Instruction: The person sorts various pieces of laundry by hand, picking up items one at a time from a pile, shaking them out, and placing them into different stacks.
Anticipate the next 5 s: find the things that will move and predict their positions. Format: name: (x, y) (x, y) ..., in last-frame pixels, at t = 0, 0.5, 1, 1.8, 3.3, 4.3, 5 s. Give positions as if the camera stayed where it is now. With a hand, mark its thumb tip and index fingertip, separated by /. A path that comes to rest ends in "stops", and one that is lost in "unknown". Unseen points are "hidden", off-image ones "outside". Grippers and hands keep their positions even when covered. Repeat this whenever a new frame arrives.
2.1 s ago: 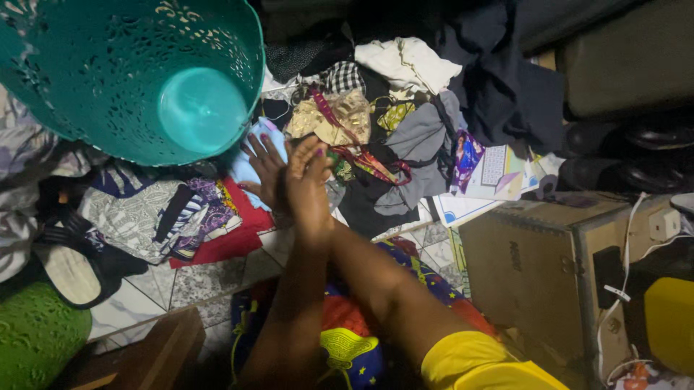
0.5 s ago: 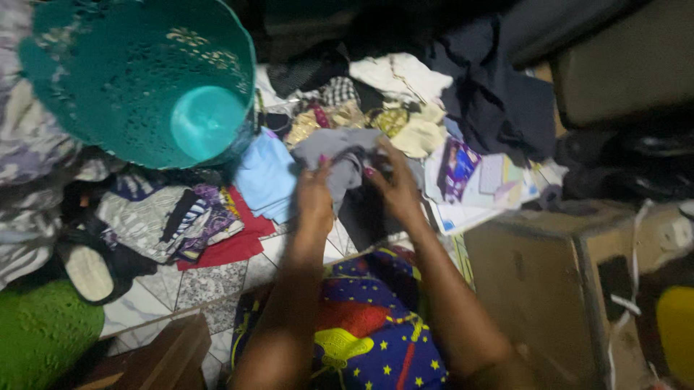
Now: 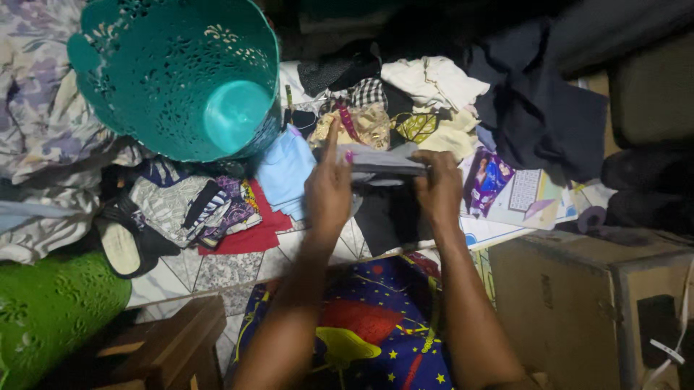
grey garment: (385, 165) (397, 172) (397, 174) (528, 38) (357, 110) (361, 120) (379, 121)
left hand: (345, 166)/(331, 132) (367, 181)/(355, 158) (312, 144)/(305, 141) (260, 14)/outside (336, 158)/(343, 157) (343, 154)/(345, 147) (346, 139)/(347, 132)
right hand: (421, 178)/(418, 155) (442, 155)/(441, 144) (486, 168)/(483, 150) (667, 89)/(674, 75) (351, 195)/(348, 150) (398, 117)/(407, 114) (422, 117)/(417, 95)

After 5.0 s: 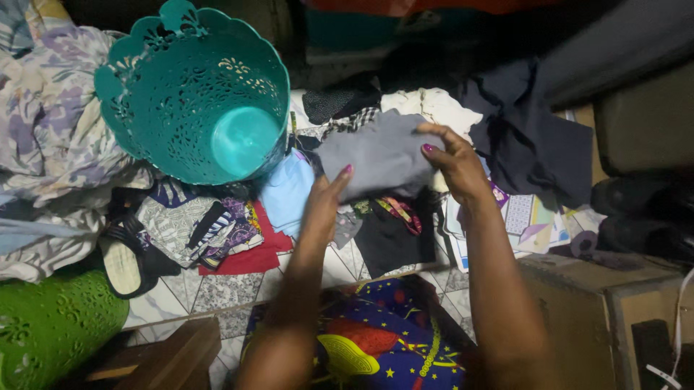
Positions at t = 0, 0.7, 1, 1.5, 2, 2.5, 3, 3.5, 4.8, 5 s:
grey garment: (380, 155) (474, 62) (414, 161) (415, 152) (420, 142) (419, 141) (404, 129) (374, 174) (384, 194) (361, 191)
left hand: (348, 169)/(349, 162) (374, 100)/(378, 80) (355, 197)/(356, 193) (362, 169)/(361, 169) (408, 177)/(409, 139) (398, 179)/(387, 149) (387, 212)/(386, 199) (336, 177)/(361, 166) (404, 234)/(405, 213) (379, 221)/(378, 188)
right hand: (421, 151)/(417, 130) (549, 110)/(573, 70) (459, 210)/(453, 193) (470, 174)/(474, 161) (411, 174)/(422, 139) (456, 163)/(454, 135) (447, 119)/(445, 108) (431, 165)/(428, 146) (407, 205)/(425, 178) (398, 209)/(402, 175)

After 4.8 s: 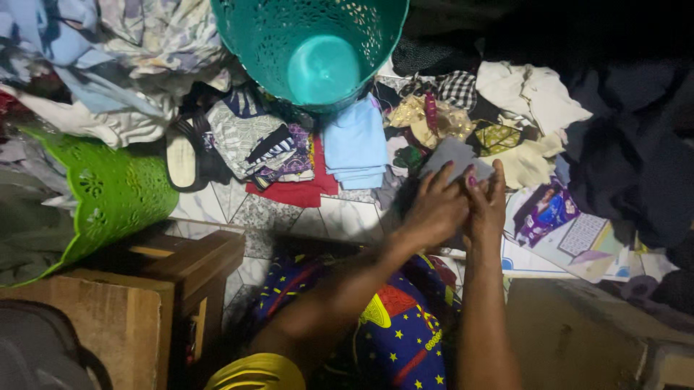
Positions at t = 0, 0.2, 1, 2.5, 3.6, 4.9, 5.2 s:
grey garment: (453, 163) (434, 151) (334, 141) (339, 148) stops
purple plastic packet: (545, 213) (545, 213) (545, 213) (543, 203) (423, 61) (313, 48) (313, 48)
white garment: (531, 94) (531, 94) (531, 94) (531, 94) (531, 94) (467, 105) (447, 151)
pink dotted cloth: hidden hidden hidden hidden hidden (458, 166) (438, 197)
left hand: (459, 209)/(469, 188) (440, 188)/(452, 154) (333, 160)/(308, 153) (425, 159)/(425, 146) (406, 157)/(408, 155) (425, 149)/(427, 138) (427, 152)/(418, 138)
right hand: (473, 180)/(499, 157) (470, 180)/(478, 148) (457, 178)/(469, 157) (533, 205)/(549, 198) (456, 83)/(474, 55) (492, 148)/(481, 149) (488, 187)/(495, 174)

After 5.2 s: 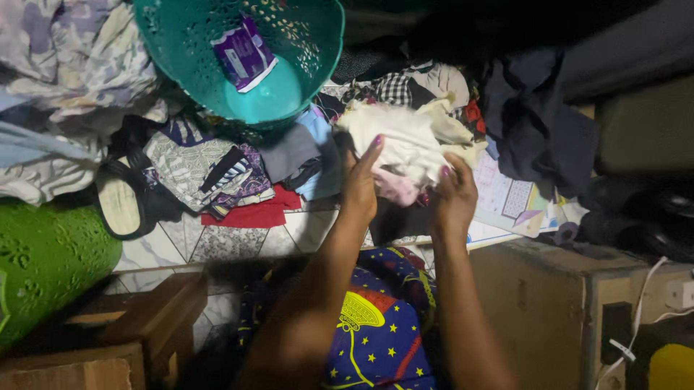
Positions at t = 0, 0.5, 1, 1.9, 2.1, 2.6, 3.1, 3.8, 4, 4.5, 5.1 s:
white garment: (399, 141) (375, 134) (409, 147) (382, 157) (385, 165) (397, 194) (412, 168) (417, 173) (413, 184) (409, 126) (425, 117)
pink dotted cloth: (397, 186) (367, 194) (400, 188) hidden hidden hidden hidden hidden hidden (355, 161) (355, 161)
left hand: (380, 145)/(367, 133) (375, 151)/(361, 127) (417, 177)/(418, 146) (390, 155)/(407, 145) (379, 152)/(408, 141) (375, 162)/(422, 156) (374, 164)/(359, 148) (342, 137)/(345, 130) (343, 142)/(336, 136) (357, 89)/(354, 93) (418, 119)/(411, 98)
right hand: (440, 169)/(444, 156) (404, 184)/(431, 146) (406, 192)/(402, 172) (384, 211)/(396, 169) (444, 179)/(436, 150) (432, 184)/(421, 166) (443, 181)/(450, 158) (483, 170)/(485, 158) (472, 167)/(475, 159) (470, 109)/(470, 108) (439, 115)/(452, 89)

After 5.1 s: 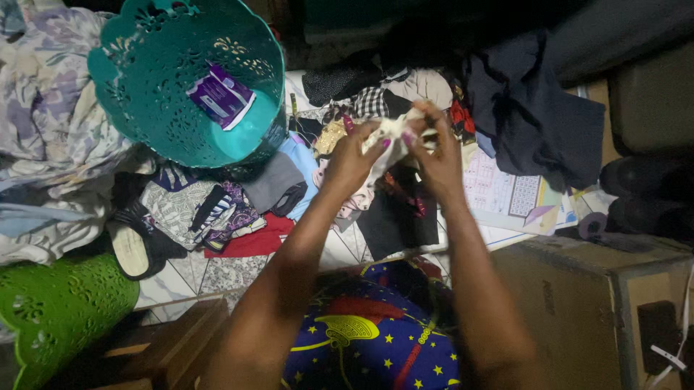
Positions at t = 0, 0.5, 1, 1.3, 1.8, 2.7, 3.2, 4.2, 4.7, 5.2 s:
white garment: (393, 141) (445, 86) (416, 156) (422, 144) (412, 140) (244, 184) (267, 172) (254, 182) stops
black speckled garment: (339, 82) (339, 82) (339, 82) (339, 82) (339, 82) (339, 82) (339, 82) (332, 80) (374, 89) (382, 176)
small pale grey cloth: (300, 97) (300, 97) (300, 97) (300, 97) (300, 97) hidden hidden hidden (390, 111) (335, 168)
left hand: (390, 141)/(382, 121) (387, 116)/(417, 94) (389, 183)/(396, 167) (398, 132)/(386, 125) (381, 178)/(365, 164) (225, 198)/(213, 201) (240, 188)/(212, 184) (296, 172)/(303, 162) (325, 173)/(330, 162) (356, 185)/(356, 186)
right hand: (407, 136)/(420, 106) (469, 121)/(491, 108) (432, 194)/(430, 176) (442, 149)/(452, 142) (451, 134)/(459, 131) (276, 156)/(277, 141) (258, 197)/(256, 182) (349, 87)/(343, 61) (398, 133)/(398, 111) (428, 185)/(411, 184)

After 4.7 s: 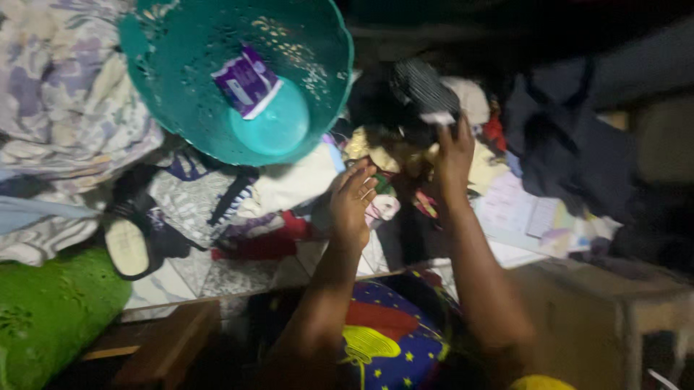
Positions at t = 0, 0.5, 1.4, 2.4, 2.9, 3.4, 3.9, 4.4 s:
black speckled garment: (418, 92) (424, 185) (454, 181) (430, 185) (463, 194) (426, 205) (403, 196) (420, 204)
small pale grey cloth: (437, 117) (380, 169) (397, 156) (383, 175) (402, 167) (402, 167) hidden hidden
left hand: (363, 175)/(364, 163) (398, 191)/(393, 190) (416, 213)/(388, 177) (417, 217)/(408, 202) (384, 191)/(361, 176) (413, 206)/(409, 177) (379, 192)/(396, 188) (408, 198)/(397, 189)
right hand: (436, 140)/(441, 118) (469, 196)/(451, 193) (499, 196)/(514, 180) (447, 197)/(446, 188) (517, 196)/(508, 176) (420, 234)/(418, 213) (432, 218)/(443, 189) (443, 204)/(441, 196)

